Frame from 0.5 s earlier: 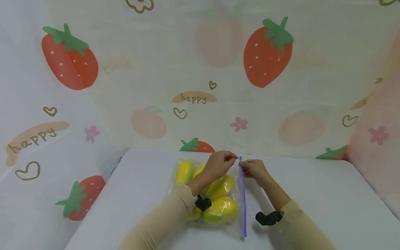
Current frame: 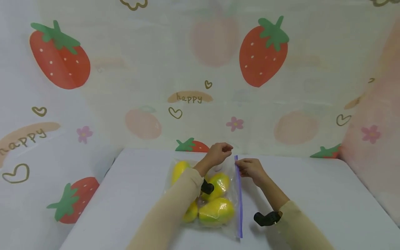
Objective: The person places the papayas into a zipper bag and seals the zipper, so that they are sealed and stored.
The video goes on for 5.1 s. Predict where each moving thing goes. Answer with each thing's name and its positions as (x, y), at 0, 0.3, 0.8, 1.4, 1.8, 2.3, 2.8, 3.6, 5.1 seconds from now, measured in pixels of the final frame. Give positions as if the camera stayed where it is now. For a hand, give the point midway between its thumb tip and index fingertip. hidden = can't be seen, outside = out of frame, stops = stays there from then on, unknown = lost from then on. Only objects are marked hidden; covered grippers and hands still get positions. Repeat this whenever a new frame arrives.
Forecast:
left hand: (228, 149) (231, 152) (230, 155) (226, 153) (223, 153) (225, 159) (217, 150) (221, 154) (226, 155)
right hand: (231, 161) (231, 161) (230, 161) (229, 168) (225, 167) (228, 175) (227, 205) (225, 221) (232, 225)

